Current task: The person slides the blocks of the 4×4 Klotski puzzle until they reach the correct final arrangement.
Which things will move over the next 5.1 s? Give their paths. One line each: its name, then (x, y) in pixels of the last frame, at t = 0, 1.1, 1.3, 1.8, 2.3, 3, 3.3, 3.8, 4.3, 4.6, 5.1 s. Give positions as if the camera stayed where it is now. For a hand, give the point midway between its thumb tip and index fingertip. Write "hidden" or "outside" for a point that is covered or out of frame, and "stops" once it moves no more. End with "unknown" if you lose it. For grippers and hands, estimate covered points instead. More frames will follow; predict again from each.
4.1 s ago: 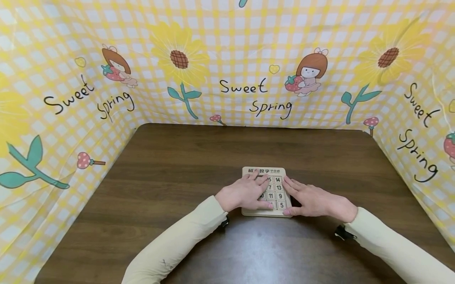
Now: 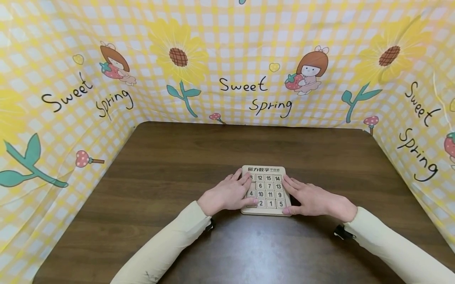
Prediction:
wooden number tile 2: (261, 204) (261, 204) (261, 204) (261, 204) (261, 204) (261, 204) (261, 204) (261, 204) (257, 203) (254, 202) (251, 203)
left hand: (247, 189) (246, 208) unknown

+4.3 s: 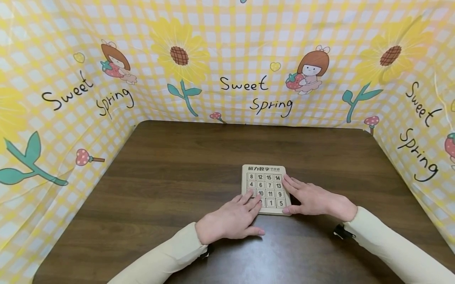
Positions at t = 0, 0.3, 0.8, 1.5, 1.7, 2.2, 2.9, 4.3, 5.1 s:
wooden number tile 1: (271, 203) (271, 203) (271, 203) (269, 203) (269, 203) (261, 203) hidden hidden hidden
wooden number tile 5: (281, 204) (281, 204) (281, 204) (281, 204) (281, 204) (281, 204) (281, 203) (271, 203) hidden

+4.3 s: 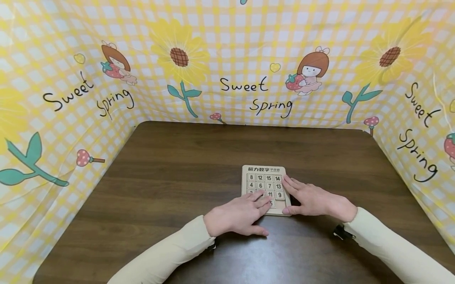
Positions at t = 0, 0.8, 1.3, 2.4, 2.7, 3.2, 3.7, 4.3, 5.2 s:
left hand: (262, 216) (272, 208) (271, 211) (271, 214) (270, 203) (270, 199) unknown

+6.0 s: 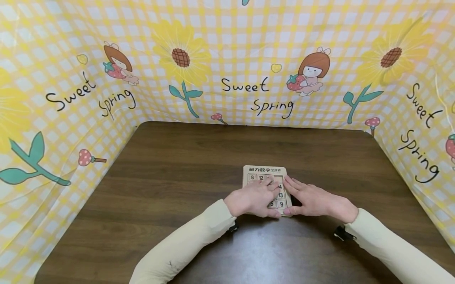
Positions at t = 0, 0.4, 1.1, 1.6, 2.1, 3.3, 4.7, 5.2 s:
left hand: (272, 200) (271, 194) (265, 190) (271, 192) (273, 192) (255, 189) (261, 189) (249, 184)

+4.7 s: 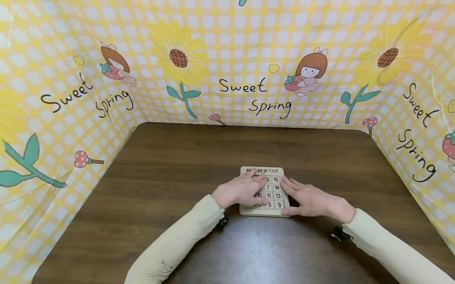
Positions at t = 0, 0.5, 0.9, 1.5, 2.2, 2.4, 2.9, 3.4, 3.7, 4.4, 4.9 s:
left hand: (259, 189) (247, 185) (243, 189) (249, 190) (251, 192) (247, 194) (244, 199) (245, 197) (245, 194) (246, 191) (246, 202)

